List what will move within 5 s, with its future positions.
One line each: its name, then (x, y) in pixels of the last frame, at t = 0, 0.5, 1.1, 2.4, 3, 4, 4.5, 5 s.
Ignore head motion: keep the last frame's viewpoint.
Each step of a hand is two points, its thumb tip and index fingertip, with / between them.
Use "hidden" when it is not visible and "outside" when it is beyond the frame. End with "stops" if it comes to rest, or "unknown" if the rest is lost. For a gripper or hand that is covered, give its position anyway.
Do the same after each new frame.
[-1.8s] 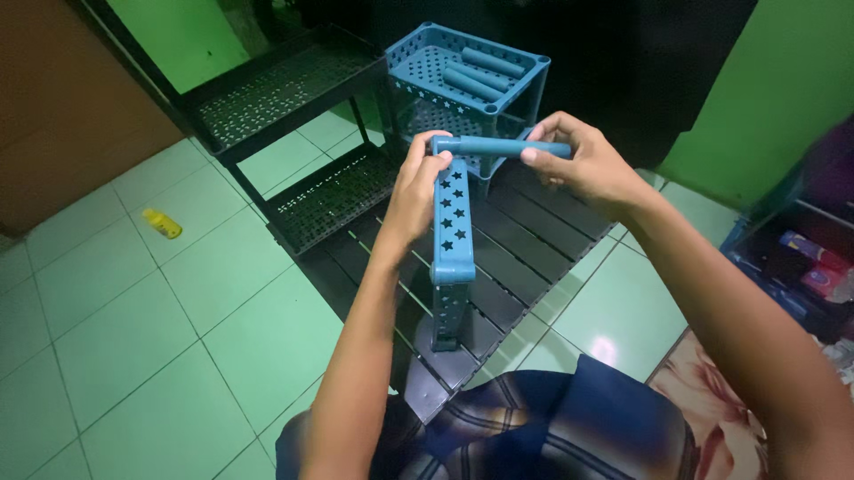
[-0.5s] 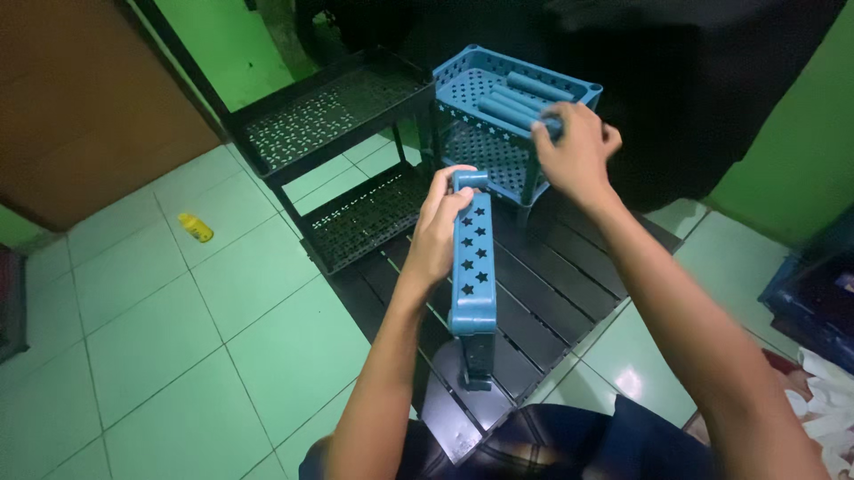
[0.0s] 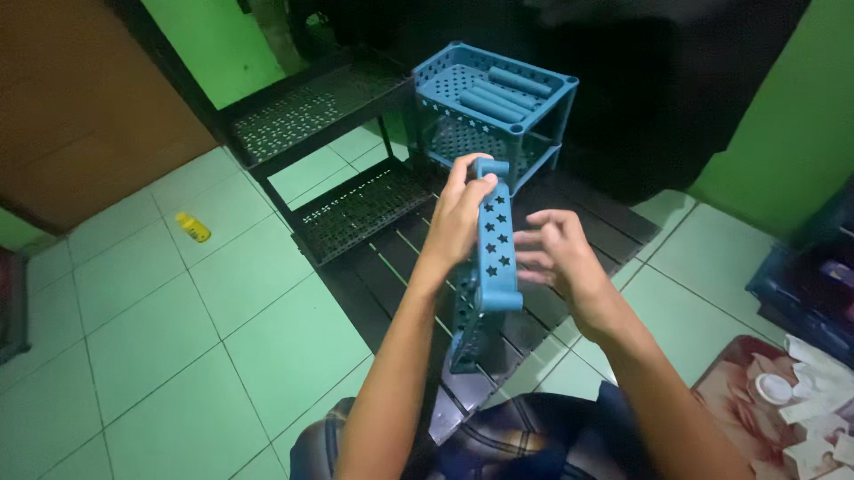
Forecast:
blue perforated plastic tray: (486, 260) (532, 284) (521, 280) (514, 276) (514, 274) (507, 267) stops
blue plastic tube: (504, 95) (504, 95) (504, 95) (504, 95) (504, 95) (518, 72) (544, 123) (501, 231)
left hand: (488, 179)/(490, 162) (562, 184)/(554, 164) (440, 203)/(438, 189) (435, 269)/(428, 243) (434, 273)/(431, 249) (434, 260)/(424, 246) (431, 247)/(422, 234) (459, 243)/(460, 220)
right hand: (547, 232)/(529, 218) (567, 271)/(575, 232) (603, 288)/(595, 261) (593, 273)/(589, 267) (562, 121)/(567, 116) (558, 66)/(554, 60) (577, 139)/(563, 146) (545, 238)/(542, 234)

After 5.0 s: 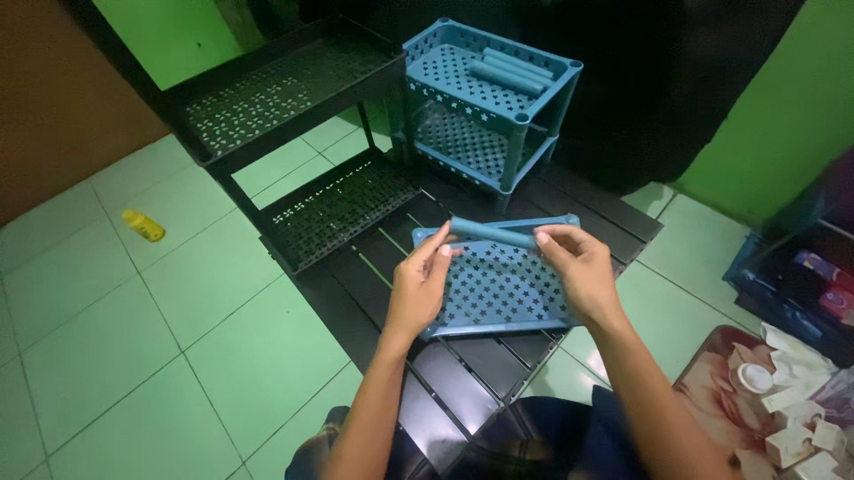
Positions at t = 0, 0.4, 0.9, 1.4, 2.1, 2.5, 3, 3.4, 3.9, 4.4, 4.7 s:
blue plastic tube: (506, 79) (506, 79) (506, 79) (506, 79) (495, 61) (524, 121) (496, 233) (493, 230) (485, 235) (502, 230) (497, 241)
blue plastic tube: (494, 233) (495, 239) (489, 260) stops
left hand: (448, 249)/(448, 222) (452, 255)/(448, 238) (449, 264)/(441, 253) (444, 257)/(435, 237) (446, 259)/(434, 237) (443, 249)/(433, 225) (453, 254)/(449, 228) (450, 254)/(446, 232) (441, 249)/(437, 239) (444, 258)/(441, 231) (426, 264)/(424, 241)
right hand: (540, 241)/(537, 235) (533, 252)/(536, 237) (535, 255)/(531, 240) (556, 111)/(559, 107) (521, 82)/(528, 71) (557, 165)/(557, 151) (533, 239)/(530, 231) (533, 236)/(530, 217) (529, 237)/(523, 237) (537, 243)/(540, 227) (532, 246)/(534, 230)

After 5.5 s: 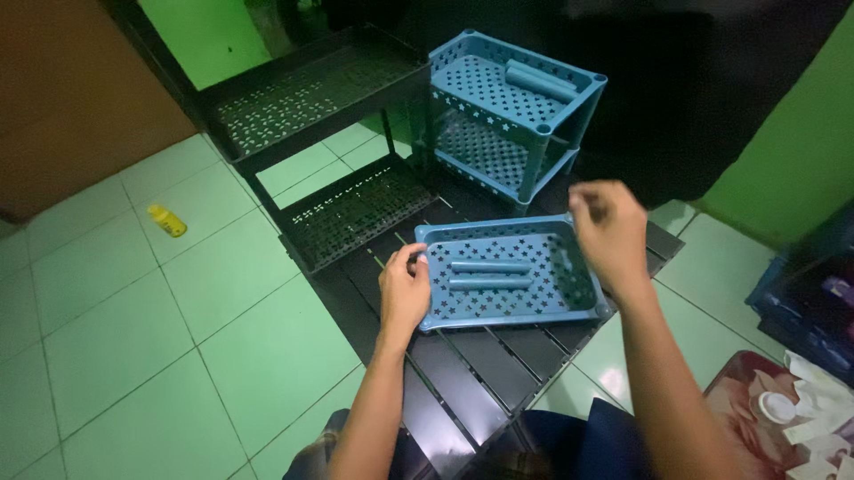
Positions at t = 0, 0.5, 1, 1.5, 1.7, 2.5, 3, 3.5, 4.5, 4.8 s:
blue plastic tube: (539, 85) (539, 85) (524, 82) (548, 163) (523, 240) (498, 255) (498, 260) (487, 265) stops
left hand: (424, 257)/(423, 246) (420, 252)/(416, 246) (421, 251)/(414, 242) (426, 249)/(422, 240) (431, 251)/(426, 239) (459, 256)/(454, 251) (457, 259)/(453, 257) (453, 271)/(447, 266) (446, 256)/(434, 241) (448, 254)/(435, 239)
right hand: (574, 199)/(575, 191) (565, 80)/(568, 76) (545, 95)/(551, 83) (567, 196)/(560, 189) (543, 255)/(543, 240) (542, 261)/(532, 252) (542, 251)/(534, 267) (526, 269)/(520, 249) (562, 75)/(563, 69) (549, 98)/(565, 83)

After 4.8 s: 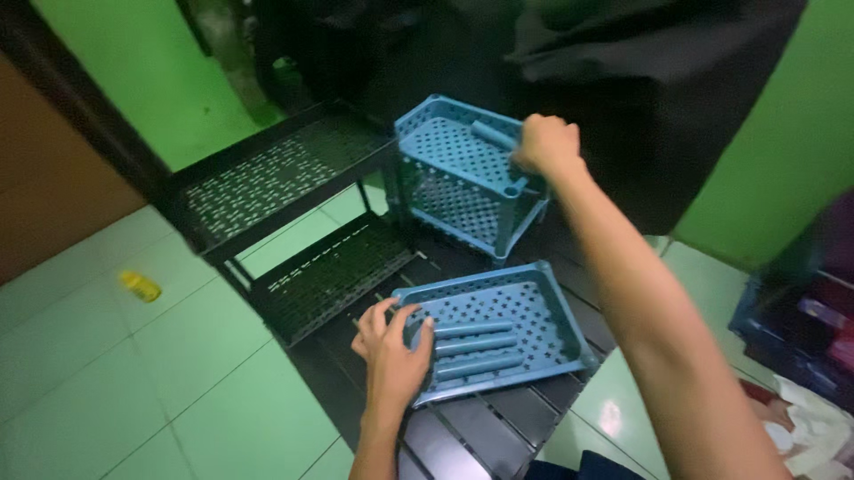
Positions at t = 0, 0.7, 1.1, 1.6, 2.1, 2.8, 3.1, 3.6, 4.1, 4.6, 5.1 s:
blue perforated plastic tray: (491, 333) (491, 333) (491, 333) (491, 333) (491, 333) (488, 345) (487, 343) (482, 350) (450, 369) (444, 382) (435, 395)
blue plastic tube: (496, 136) (493, 273) (470, 333) (476, 341) (477, 349) (436, 413) stops
left hand: (431, 325)/(417, 309) (434, 328)/(417, 295) (443, 339)/(433, 302) (443, 339)/(437, 314) (427, 337)/(422, 317) (421, 345)/(412, 323) (419, 343)/(408, 317) (397, 338)/(377, 316) (343, 348)/(336, 331) (357, 355)/(359, 339) (348, 361)/(355, 346)
right hand: (517, 156)/(531, 141) (537, 288)/(520, 284) (518, 331)/(505, 324) (516, 327)/(518, 301) (522, 327)/(519, 309) (561, 319)/(568, 300) (564, 322)/(572, 317) (555, 334)/(561, 333) (528, 344)/(537, 349) (523, 329)/(531, 346) (493, 241)/(515, 215)

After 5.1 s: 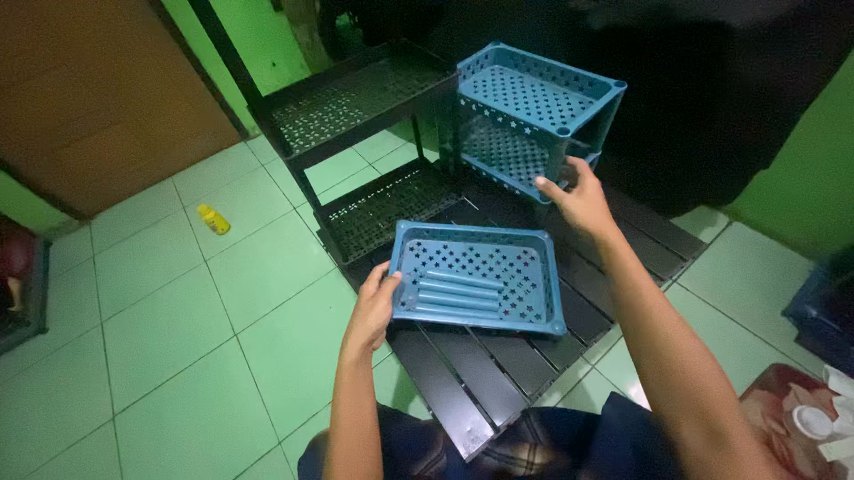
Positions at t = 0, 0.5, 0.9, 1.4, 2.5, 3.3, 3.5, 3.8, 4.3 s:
blue perforated plastic tray: (475, 279) (495, 283) (504, 279) (550, 257) (558, 178) stops
blue two-tier plastic rack: (536, 124) (547, 126) (660, 119) (754, 172) (615, 225) (508, 267) (508, 270) (501, 264) (492, 263)
left hand: (396, 275)/(402, 266) (417, 284)/(408, 283) (449, 318)/(428, 270) (488, 290)/(478, 278) (449, 200)/(454, 195) (401, 263)/(391, 253) (399, 258)/(388, 253) (395, 241)/(383, 237) (435, 216)/(413, 198)
right hand: (539, 183)/(563, 162) (559, 169)/(551, 176) (673, 190)/(658, 188) (782, 258)/(771, 264) (623, 314)/(601, 311) (582, 303)/(558, 308) (618, 259)/(586, 277) (615, 233)/(574, 245) (589, 222)/(558, 230)

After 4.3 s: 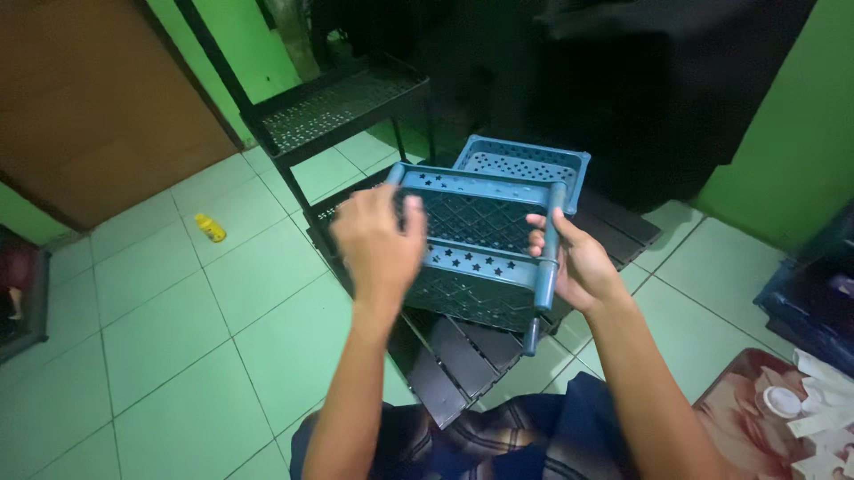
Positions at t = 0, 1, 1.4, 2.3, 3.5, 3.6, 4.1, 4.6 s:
blue two-tier plastic rack: (467, 247) (459, 243) (462, 242) (502, 213) (496, 200) (494, 201) (490, 215) (467, 234)
left hand: (413, 203)/(393, 188) (511, 257)/(497, 279) (511, 257)/(497, 278) (406, 250)/(415, 233) (434, 184)/(437, 185) (434, 187)/(439, 187) (431, 211)/(430, 190) (356, 234)/(373, 215)
right hand: (559, 210)/(531, 219) (539, 208)/(554, 228) (550, 199)/(556, 224) (599, 217)/(561, 230) (582, 172)/(551, 173) (578, 174)/(548, 174) (573, 195)/(547, 181) (601, 202)/(585, 197)

